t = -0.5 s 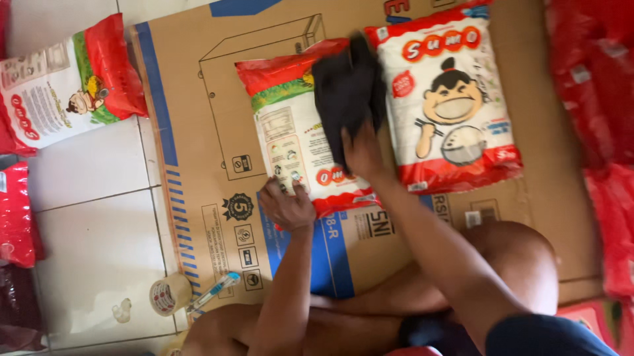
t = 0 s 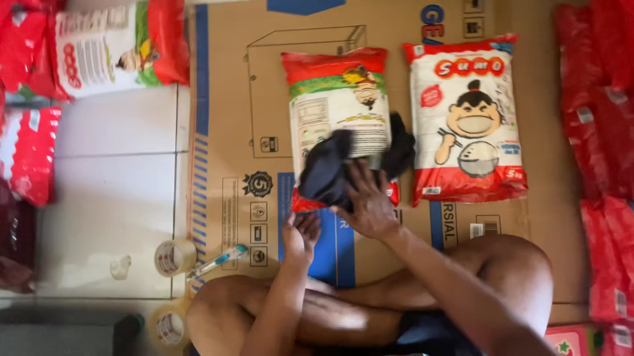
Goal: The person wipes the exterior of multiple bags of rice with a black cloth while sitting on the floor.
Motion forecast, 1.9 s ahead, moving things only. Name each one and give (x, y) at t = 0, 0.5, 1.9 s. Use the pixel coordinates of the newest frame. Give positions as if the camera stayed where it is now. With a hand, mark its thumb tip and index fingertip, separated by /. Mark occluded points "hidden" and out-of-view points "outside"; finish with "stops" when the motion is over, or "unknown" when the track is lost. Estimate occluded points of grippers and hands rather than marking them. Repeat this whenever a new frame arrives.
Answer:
black cloth: (345, 166) (313, 99) (342, 96)
left hand: (292, 208)/(301, 212) (293, 208)/(295, 203) (289, 208)/(287, 208)
right hand: (333, 208)/(341, 177) (307, 116)/(310, 93) (317, 128)/(336, 98)

